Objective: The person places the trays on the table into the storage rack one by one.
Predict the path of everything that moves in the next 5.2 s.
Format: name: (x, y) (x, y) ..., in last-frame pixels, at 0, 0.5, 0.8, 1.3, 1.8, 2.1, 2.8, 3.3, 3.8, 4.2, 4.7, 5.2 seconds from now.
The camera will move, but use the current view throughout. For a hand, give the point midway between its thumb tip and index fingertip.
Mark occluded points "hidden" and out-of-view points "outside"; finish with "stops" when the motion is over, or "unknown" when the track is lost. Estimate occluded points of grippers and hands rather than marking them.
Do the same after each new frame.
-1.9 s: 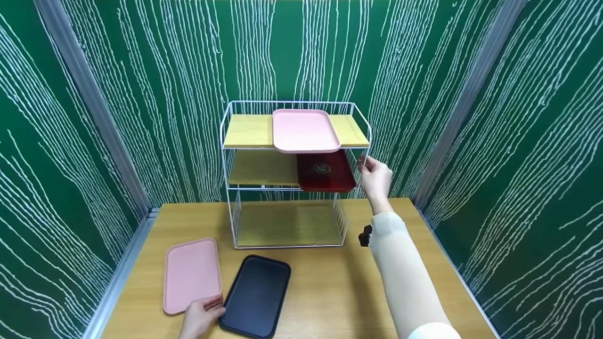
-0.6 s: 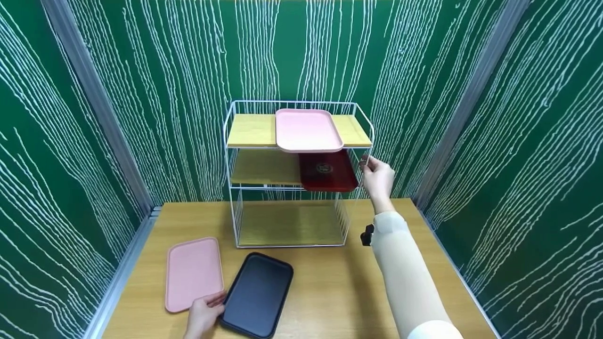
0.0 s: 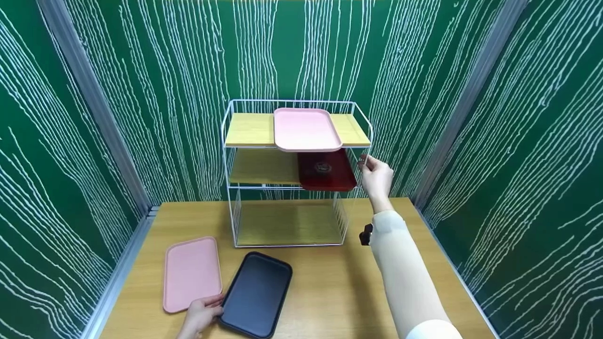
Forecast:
black tray: (255, 294) (263, 284) (269, 273) (284, 258) (302, 246) (310, 244) (315, 238) (315, 237) (316, 236) (318, 231) (318, 227) (318, 226)
left hand: (236, 301) (244, 294) (251, 284) (269, 274) (289, 263) (298, 260) (307, 253) (312, 255) (315, 257) (319, 259) (319, 253) (320, 254)

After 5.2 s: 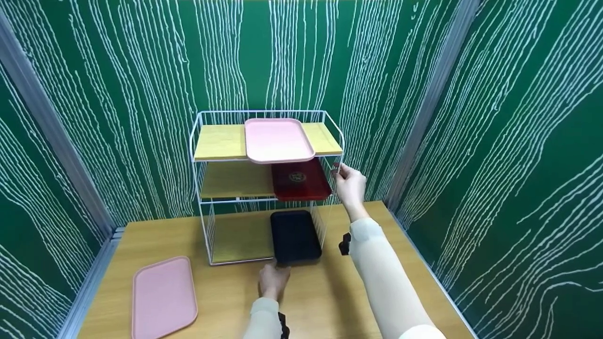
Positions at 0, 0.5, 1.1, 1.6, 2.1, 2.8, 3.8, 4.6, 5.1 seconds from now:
left hand: (298, 264) (293, 265) (262, 260) (230, 270) (181, 294) (149, 313) (145, 321) (145, 324) (149, 320)

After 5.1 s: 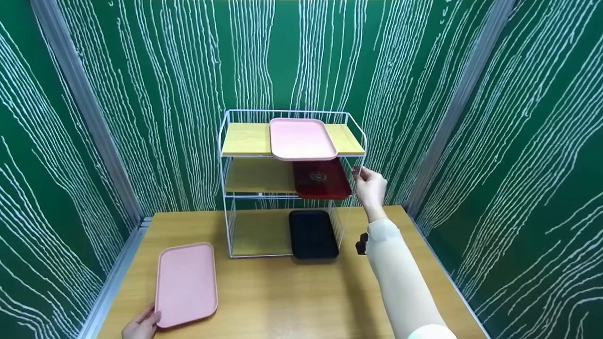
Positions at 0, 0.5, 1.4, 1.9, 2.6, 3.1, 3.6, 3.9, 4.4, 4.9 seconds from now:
pink tray: (187, 284) (198, 282) (220, 277) (242, 277) (256, 263) (261, 254) (262, 250) stops

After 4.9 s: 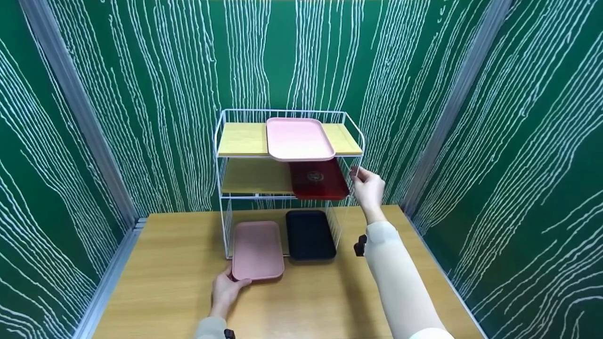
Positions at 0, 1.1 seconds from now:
pink tray: (257, 250) (260, 236)

